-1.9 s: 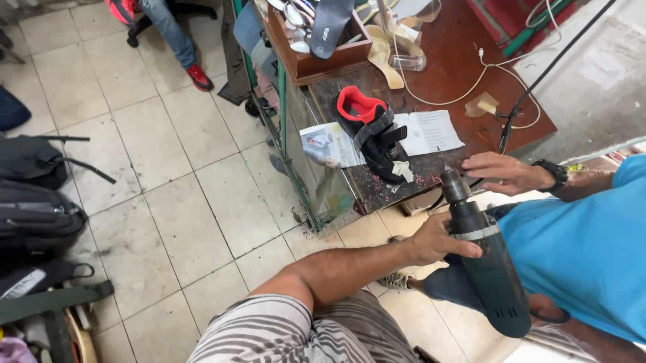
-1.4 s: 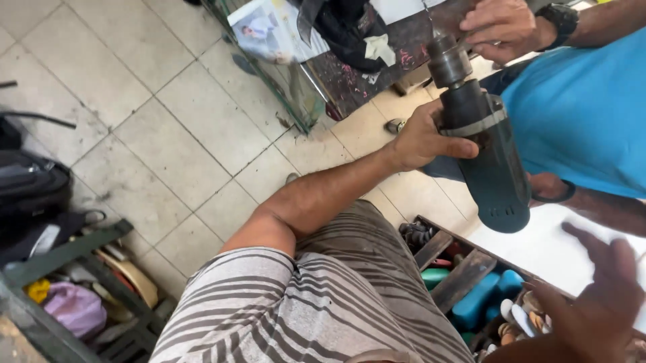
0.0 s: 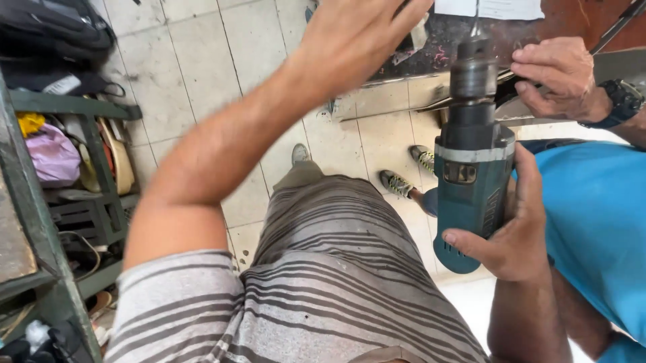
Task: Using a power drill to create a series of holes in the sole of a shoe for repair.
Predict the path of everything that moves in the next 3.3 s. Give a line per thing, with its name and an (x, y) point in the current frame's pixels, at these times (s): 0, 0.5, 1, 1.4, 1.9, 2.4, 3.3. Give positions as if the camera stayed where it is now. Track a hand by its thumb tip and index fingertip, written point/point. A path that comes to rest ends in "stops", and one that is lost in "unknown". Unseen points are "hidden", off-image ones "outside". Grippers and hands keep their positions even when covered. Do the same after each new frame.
teal power drill: (472, 166) (438, 121) (386, 76) (391, 76) (390, 79) (390, 73) (397, 72)
black shoe with red lining: (406, 42) (312, 30) (252, 21) outside outside outside outside
right hand: (447, 235)/(504, 140) (405, 191)/(480, 99) (366, 131)/(424, 45) (367, 128)/(428, 55) (364, 160)/(418, 93) (386, 124)/(403, 88) (396, 129)/(422, 97)

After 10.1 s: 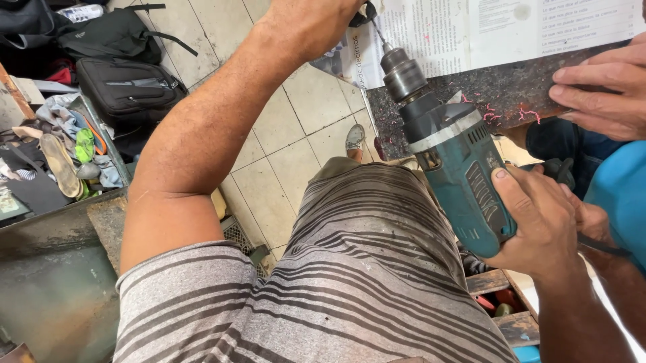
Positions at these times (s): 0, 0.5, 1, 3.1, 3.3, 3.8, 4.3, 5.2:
black shoe with red lining: hidden (361, 12) outside outside outside outside stops

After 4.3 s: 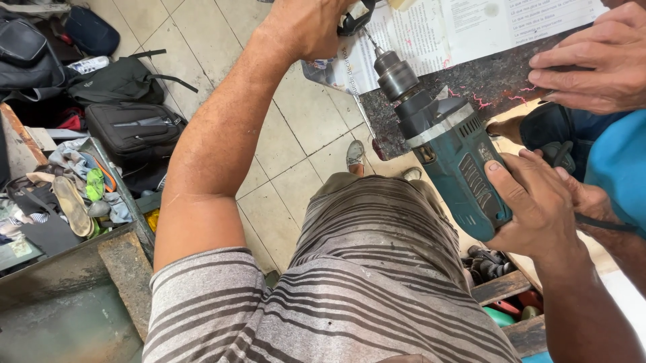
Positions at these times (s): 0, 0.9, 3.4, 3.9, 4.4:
teal power drill: (448, 145) (448, 144) (463, 150) (452, 141) (452, 149)
right hand: (476, 204)/(490, 169) (484, 202)/(490, 169) (488, 228)/(513, 167) (482, 235)/(503, 167) (470, 221)/(493, 173)

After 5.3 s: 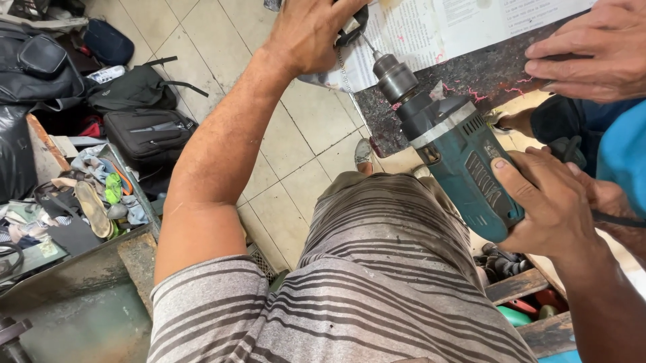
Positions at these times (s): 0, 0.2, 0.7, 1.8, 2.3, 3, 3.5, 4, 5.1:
black shoe with red lining: (345, 18) (341, 13) outside (345, 8) (343, 5) (346, 6) (349, 9) (350, 11) (355, 23)
right hand: (477, 207)/(493, 165) (479, 202)/(496, 165) (480, 202)/(496, 165) (477, 204)/(488, 167) (473, 204)/(489, 169) (475, 203)/(491, 168) (473, 206)/(491, 167) (475, 207)/(493, 166) (492, 229)/(510, 163)

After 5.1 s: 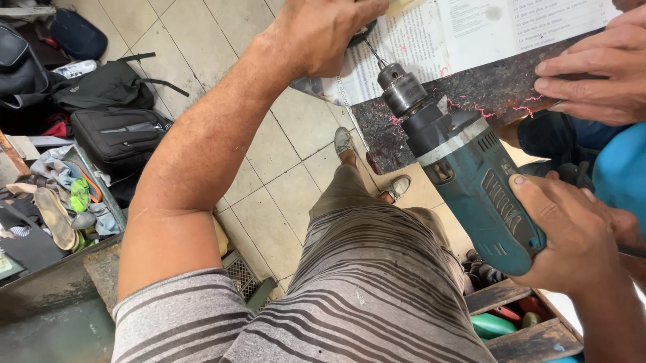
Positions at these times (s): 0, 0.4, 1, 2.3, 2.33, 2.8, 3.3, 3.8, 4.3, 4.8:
teal power drill: (464, 163) (469, 162) (468, 162) (451, 172) stops
black shoe with red lining: (359, 28) (363, 31) (360, 25) outside stops
left hand: (332, 39)/(361, 20) (343, 39)/(367, 20) (341, 36)/(364, 20) (334, 39)/(372, 6) stops
right hand: (498, 250)/(521, 183) (501, 246)/(526, 183) (503, 239)/(527, 184) (479, 243)/(506, 195) (480, 244)/(507, 197) (476, 247)/(507, 195) (476, 246)/(505, 196) (476, 250)/(504, 194) stops

